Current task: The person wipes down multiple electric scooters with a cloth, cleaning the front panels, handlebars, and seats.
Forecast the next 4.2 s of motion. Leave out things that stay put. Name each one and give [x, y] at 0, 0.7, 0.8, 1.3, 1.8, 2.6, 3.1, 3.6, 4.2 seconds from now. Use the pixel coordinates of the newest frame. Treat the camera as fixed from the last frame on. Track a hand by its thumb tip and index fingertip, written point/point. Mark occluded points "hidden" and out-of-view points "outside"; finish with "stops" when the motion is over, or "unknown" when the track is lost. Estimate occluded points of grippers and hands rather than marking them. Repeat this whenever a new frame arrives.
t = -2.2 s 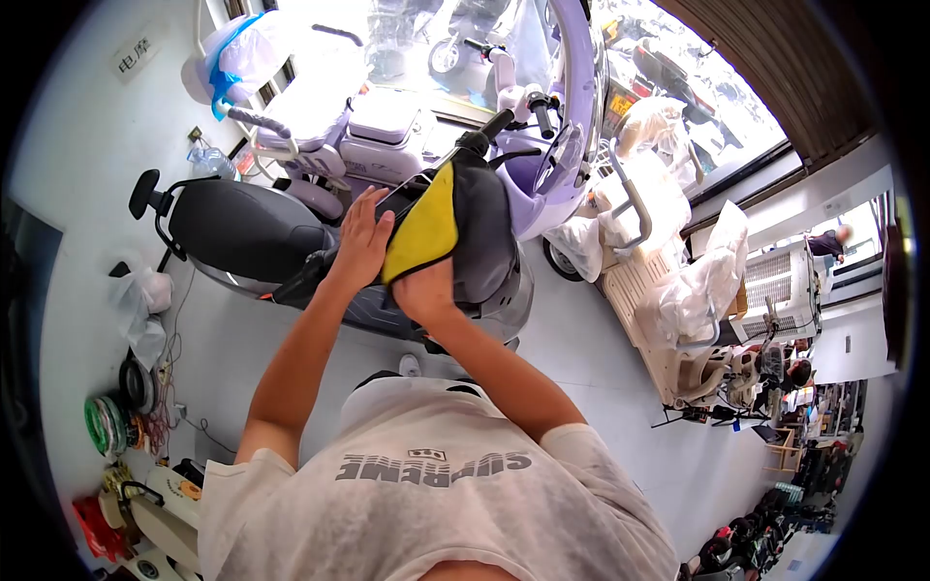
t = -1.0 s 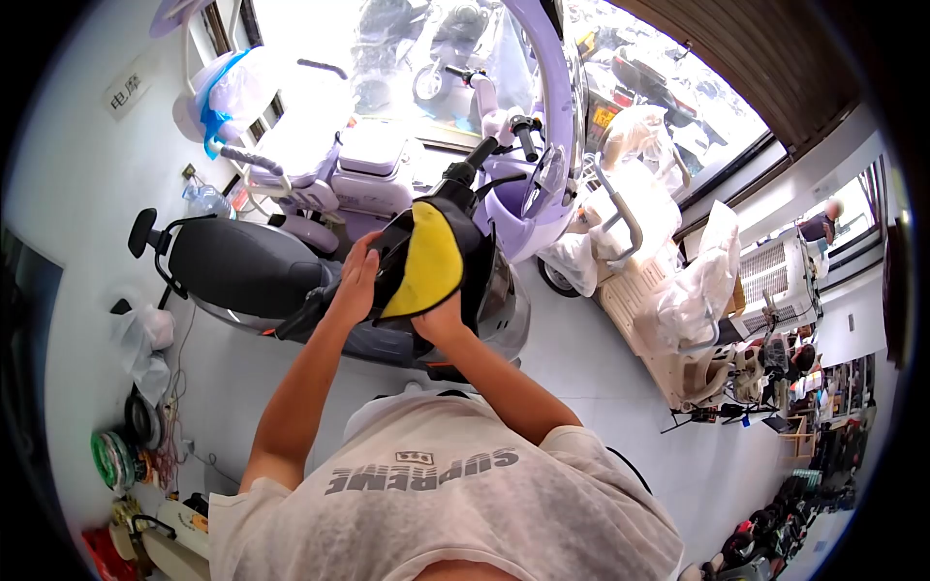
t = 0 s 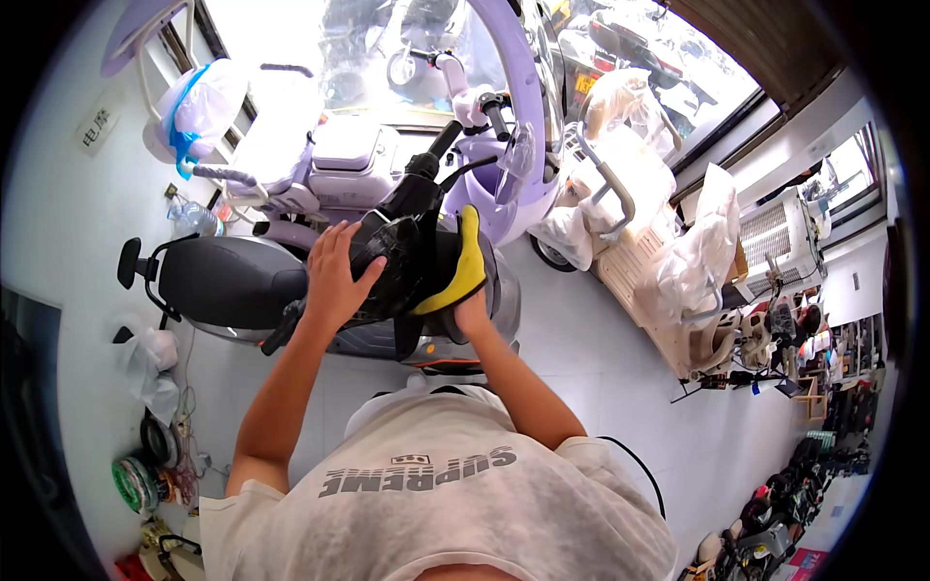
yellow and grey cleaning cloth: [464, 267] [481, 283] [482, 288] [489, 293] [468, 246] [495, 331] [460, 351] [449, 353] [494, 335]
left hand: [376, 259]/[355, 224] [377, 258]/[356, 232] [375, 258]/[357, 234] [374, 258]/[356, 237] [370, 261]/[354, 240] [366, 260]/[349, 242] [383, 259]/[364, 240] [382, 259]/[363, 240] [369, 259]/[356, 248]
right hand: [447, 274]/[453, 248] [480, 269]/[475, 257] [486, 275]/[477, 267] [495, 273]/[478, 274] [462, 216]/[444, 223] [509, 324]/[506, 318] [479, 343]/[478, 330] [460, 344]/[468, 335] [509, 326]/[507, 321]

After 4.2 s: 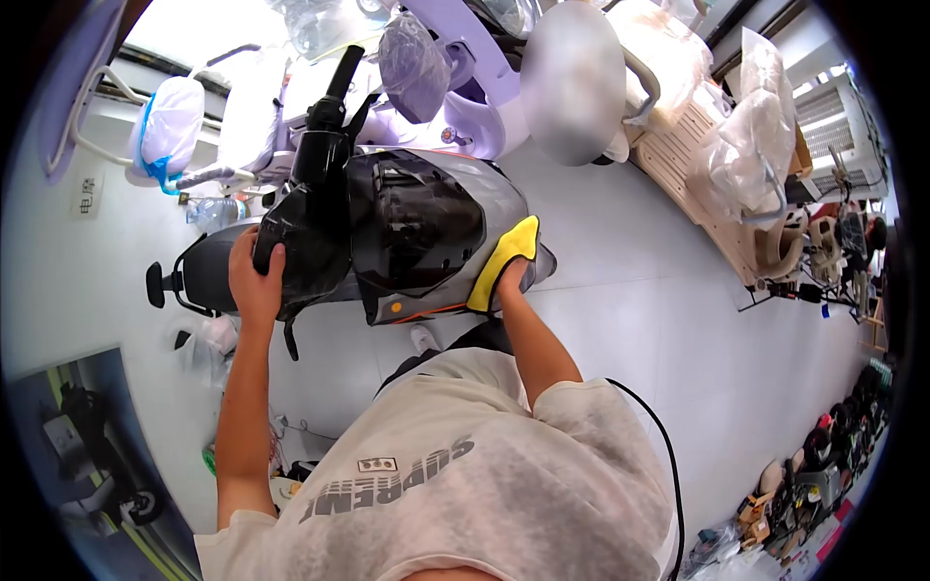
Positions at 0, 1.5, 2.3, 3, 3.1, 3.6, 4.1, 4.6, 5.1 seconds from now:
yellow and grey cleaning cloth: [507, 259] [359, 215] [246, 276] [284, 296] [281, 301] [283, 301] [255, 317] [275, 308] [266, 301]
left hand: [278, 245]/[266, 238] [245, 270]/[253, 250] [269, 310]/[283, 312] [264, 302]/[273, 300] [258, 300]/[266, 295] [257, 311]/[264, 294] [255, 322]/[254, 306] [281, 311]/[264, 272] [256, 287]/[261, 263]
right hand: [522, 247]/[521, 239] [355, 226]/[357, 194] [250, 315]/[241, 290] [261, 328]/[264, 312] [260, 338]/[262, 322] [275, 340]/[263, 317] [255, 337]/[246, 321] [225, 261]/[226, 256] [292, 229]/[293, 215]

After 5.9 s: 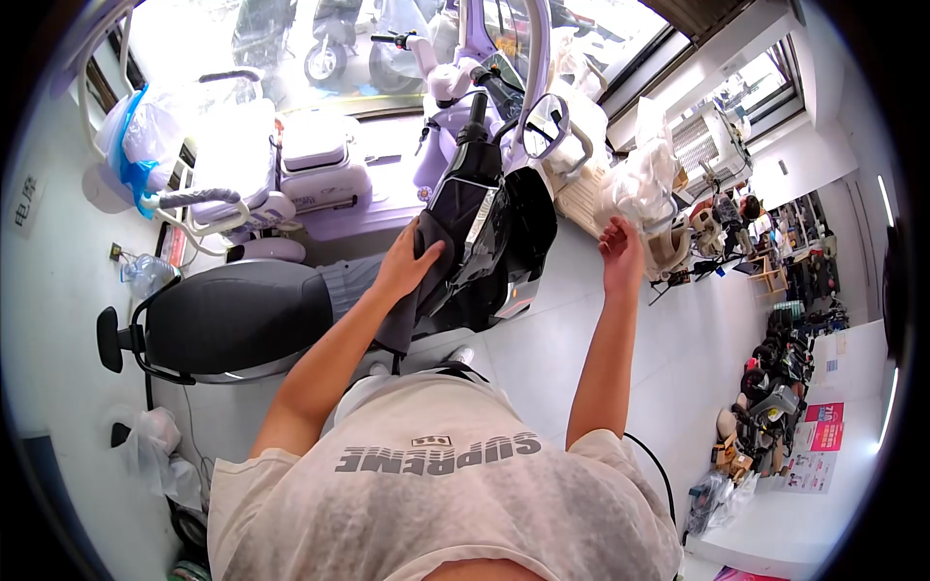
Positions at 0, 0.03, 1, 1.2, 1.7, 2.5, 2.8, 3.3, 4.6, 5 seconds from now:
yellow and grey cleaning cloth: [420, 276] [420, 276] [443, 241] [449, 219] [461, 179] [472, 164] [477, 159] [472, 153] [475, 119] [472, 150]
left hand: [438, 243]/[413, 216] [441, 246]/[413, 215] [464, 221]/[426, 192] [464, 210]/[430, 182] [483, 173]/[438, 151] [487, 143]/[442, 112] [486, 136]/[448, 103] [474, 132]/[454, 124] [485, 116]/[464, 97] [478, 153]/[451, 137]
right hand: [627, 221]/[614, 219] [628, 221]/[615, 220] [533, 204]/[531, 194] [530, 208]/[533, 194] [529, 210]/[538, 184] stops

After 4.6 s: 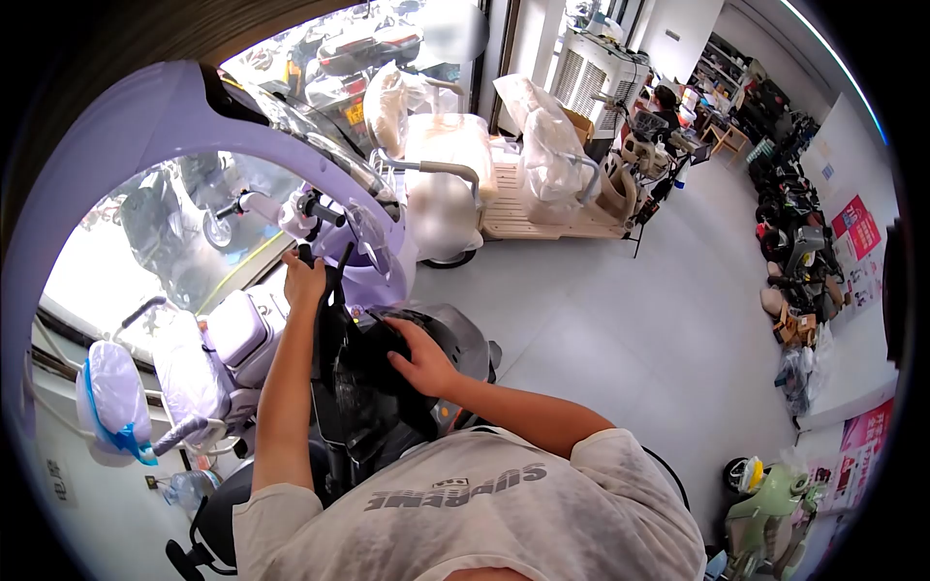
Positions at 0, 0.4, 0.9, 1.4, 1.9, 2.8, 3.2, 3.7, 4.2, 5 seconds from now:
yellow and grey cleaning cloth: [312, 270] [318, 316] [326, 403] [344, 475] [345, 539] [392, 514] [373, 557] [305, 565] [222, 552] [274, 502]
left hand: [318, 262]/[291, 256] [321, 319]/[296, 314] [330, 408]/[308, 385] [346, 480]/[323, 459] [343, 531]/[334, 525] [375, 513]/[371, 514] [348, 565]/[351, 557] [294, 571]/[303, 560] [231, 562]/[208, 546] [248, 532]/[229, 515]
right hand: [392, 356]/[389, 319] [394, 353]/[388, 317] [398, 349]/[390, 318] [398, 345]/[392, 316] [562, 392]/[558, 385] [530, 463]/[534, 462] [500, 481]/[503, 478] outside/[292, 574] [230, 524]/[231, 519] [272, 506]/[264, 483]

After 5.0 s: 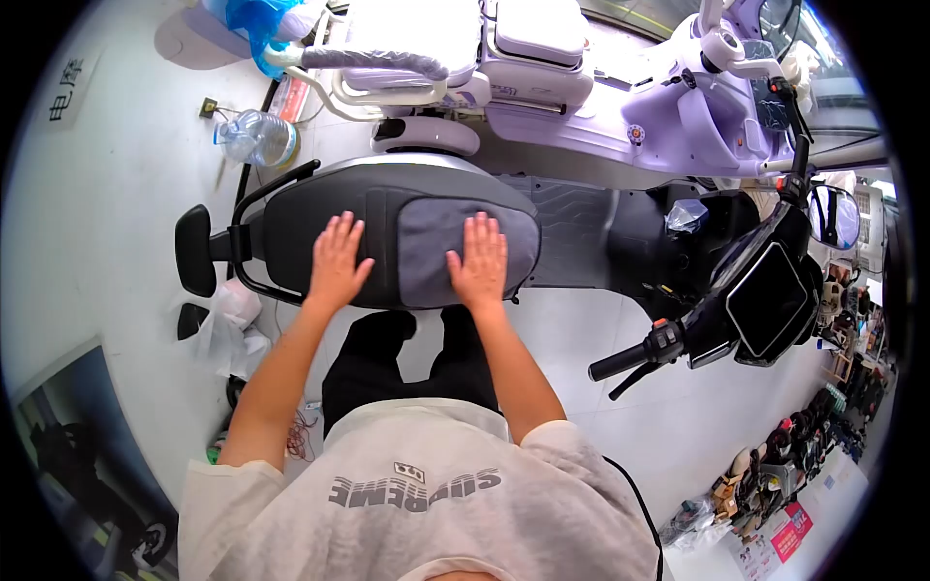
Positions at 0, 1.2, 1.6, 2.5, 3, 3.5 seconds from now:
yellow and grey cleaning cloth: [465, 251] [293, 223] [294, 231] [287, 243] [304, 253] [370, 272]
left hand: [372, 263]/[363, 222] [263, 239]/[248, 223] [247, 286]/[240, 275] [162, 462]/[156, 440] [181, 251]/[168, 227] [196, 235]/[178, 219]
right hand: [452, 252]/[475, 219] [264, 216]/[266, 191] [267, 270]/[265, 257] [277, 293]/[262, 278] [297, 301]/[280, 292] [353, 305]/[341, 271]

